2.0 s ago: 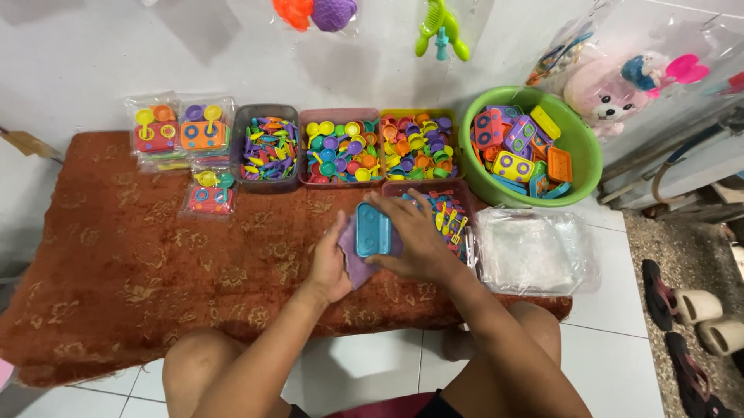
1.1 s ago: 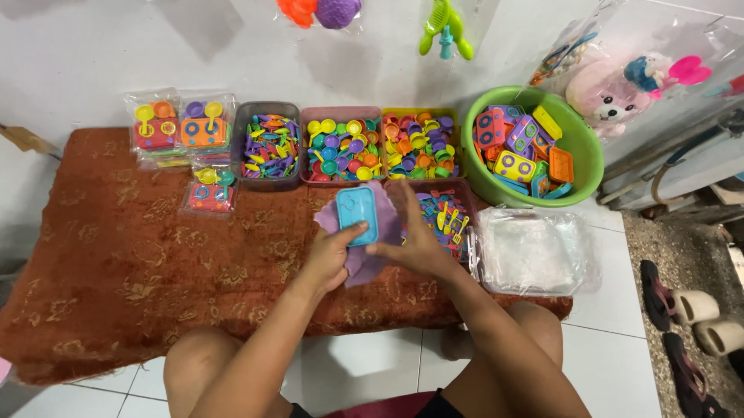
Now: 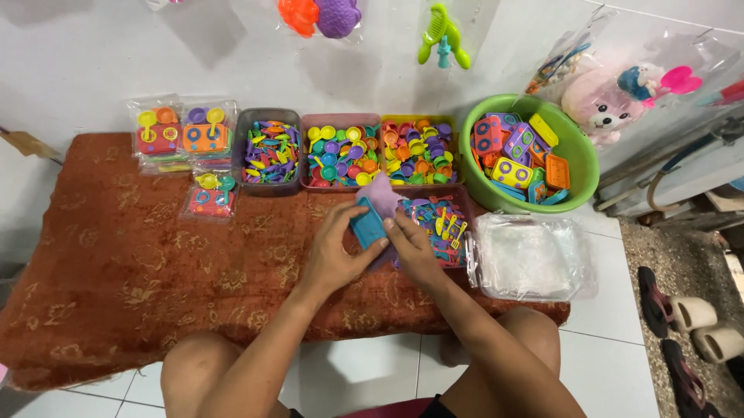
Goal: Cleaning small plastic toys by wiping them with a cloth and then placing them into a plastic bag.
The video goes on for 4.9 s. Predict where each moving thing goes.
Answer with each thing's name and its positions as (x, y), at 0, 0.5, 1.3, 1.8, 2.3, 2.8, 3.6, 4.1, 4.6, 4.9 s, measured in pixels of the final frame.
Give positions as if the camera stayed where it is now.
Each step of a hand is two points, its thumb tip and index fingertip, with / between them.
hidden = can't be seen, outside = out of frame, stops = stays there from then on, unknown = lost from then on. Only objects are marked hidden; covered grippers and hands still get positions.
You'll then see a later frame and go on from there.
blue toy stove: (369, 224) (358, 227) (351, 233) (333, 221) (338, 221) (345, 226) (369, 227) (370, 231) (361, 232) (357, 238)
purple wiping cloth: (381, 214) (367, 208) (359, 218) (346, 216) (350, 210) (354, 211) (371, 218) (379, 215) (369, 205) (361, 207)
left hand: (385, 245)/(367, 207) (353, 213)/(365, 209) (346, 213)/(344, 215) (317, 207)/(338, 222) (318, 205)/(338, 213) (338, 206)/(355, 218) (382, 242)/(345, 196) (379, 262)/(364, 201) (349, 250)/(357, 203) (346, 245)/(355, 208)
right hand: (392, 221)/(380, 222) (380, 231)/(370, 248) (359, 237)/(359, 232) (347, 247)/(352, 243) (354, 233)/(349, 234) (359, 234)/(352, 243) (384, 222)/(372, 222) (388, 220)/(373, 224) (374, 224)/(373, 213) (369, 228)/(365, 213)

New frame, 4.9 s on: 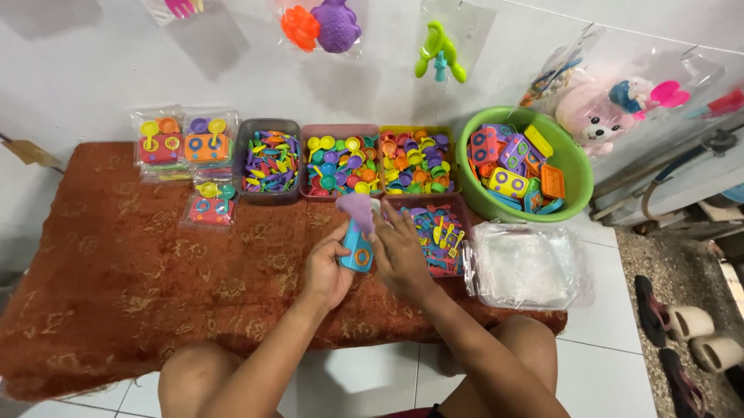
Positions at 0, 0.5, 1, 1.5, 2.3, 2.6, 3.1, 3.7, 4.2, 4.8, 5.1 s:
blue toy stove: (357, 246) (350, 241) (336, 244) (355, 241) (369, 234) (382, 232) (370, 229) (369, 230) (358, 235) (351, 225) (357, 224)
purple wiping cloth: (360, 215) (355, 216) (343, 225) (360, 231) (373, 215) (384, 229) (395, 253) (365, 260) (377, 208) (382, 232) (376, 234)
left hand: (346, 253)/(354, 216) (338, 233)/(347, 215) (325, 226)/(333, 214) (345, 239)/(349, 215) (369, 256)/(367, 208) (374, 251)/(384, 212) (379, 248)/(363, 207) (382, 245)/(362, 209) (367, 252)/(339, 197) (369, 245)/(335, 197) (373, 247)/(349, 201)
right hand: (369, 236)/(365, 221) (361, 242)/(358, 231) (349, 258)/(345, 244) (365, 234)/(359, 210) (392, 226)/(376, 216) (390, 212)/(384, 212) (389, 220)/(392, 228) (382, 210)/(361, 250) (383, 236)/(375, 227) (399, 226)/(393, 220) (375, 239)/(375, 251)

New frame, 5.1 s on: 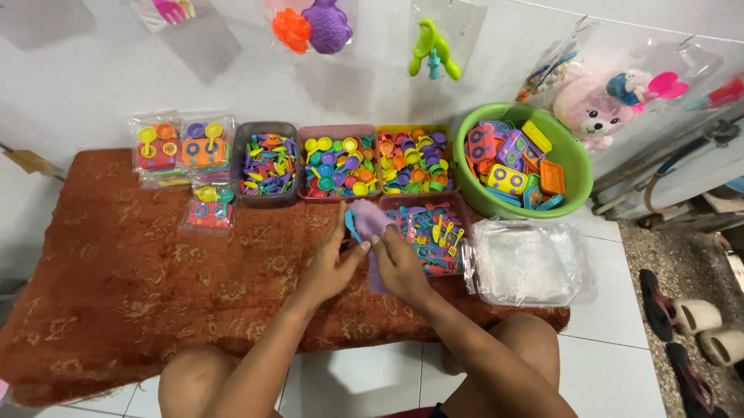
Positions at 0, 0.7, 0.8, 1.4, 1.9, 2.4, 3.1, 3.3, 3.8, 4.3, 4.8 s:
blue toy stove: (352, 225) (336, 224) (335, 223) (357, 238) (357, 246) (352, 243) (343, 247) (341, 248) (333, 236) (333, 241) (340, 233)
purple wiping cloth: (372, 235) (357, 241) (370, 229) (369, 227) (364, 236) (366, 236) (332, 235) (337, 235) (359, 239) (343, 243) (384, 222)
left hand: (369, 248)/(344, 202) (339, 214)/(336, 196) (325, 213)/(326, 197) (358, 235)/(359, 215) (359, 224)/(367, 214) (351, 224)/(358, 217) (322, 225)/(338, 239) (320, 225)/(337, 241) (314, 213)/(335, 236) (325, 224)/(340, 223) (323, 210)/(338, 239)
right hand: (371, 239)/(370, 251) (370, 234)/(364, 248) (393, 223)/(390, 232) (373, 233)/(361, 227) (368, 235)/(355, 220) (371, 234)/(355, 222) (348, 263)/(328, 248) (352, 256)/(334, 248) (371, 241)/(356, 232) (352, 254)/(345, 263) (393, 220)/(380, 215)

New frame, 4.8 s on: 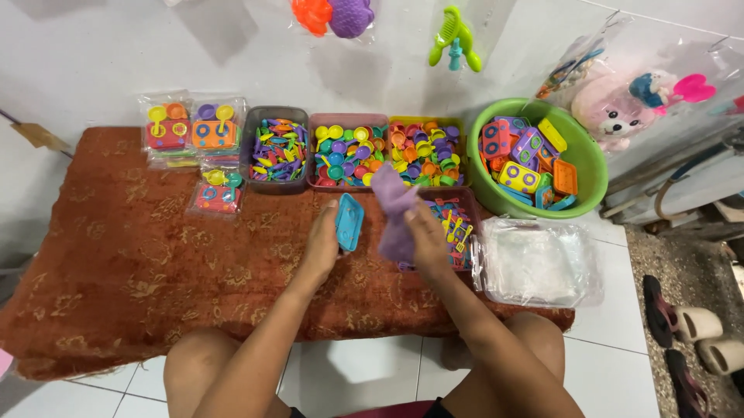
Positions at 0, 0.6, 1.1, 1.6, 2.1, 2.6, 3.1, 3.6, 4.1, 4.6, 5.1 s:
blue toy stove: (349, 222) (351, 231) (353, 232) (357, 230) (364, 241) (369, 245) (373, 228) (364, 221) (367, 227) (370, 238) (378, 238)
purple wiping cloth: (395, 212) (370, 236) (369, 228) (372, 231) (383, 231) (384, 224) (388, 229) (384, 215) (383, 228) (378, 224) (373, 223)
left hand: (333, 197)/(347, 228) (343, 200)/(354, 218) (344, 207)/(355, 218) (349, 212)/(362, 210) (365, 224)/(376, 221) (372, 225)/(371, 218) (366, 224)/(370, 203) (378, 232)/(363, 199) (367, 226)/(367, 212) (377, 215)/(382, 243) (385, 235)/(371, 242)
right hand: (405, 211)/(392, 205) (372, 234)/(365, 235) (377, 228)/(368, 228) (385, 217)/(379, 219) (378, 233)/(380, 231) (382, 227)/(387, 227) (389, 221)/(388, 220) (387, 223)/(384, 211) (387, 218)/(387, 218) (386, 218)/(384, 217) (393, 217)/(377, 203)

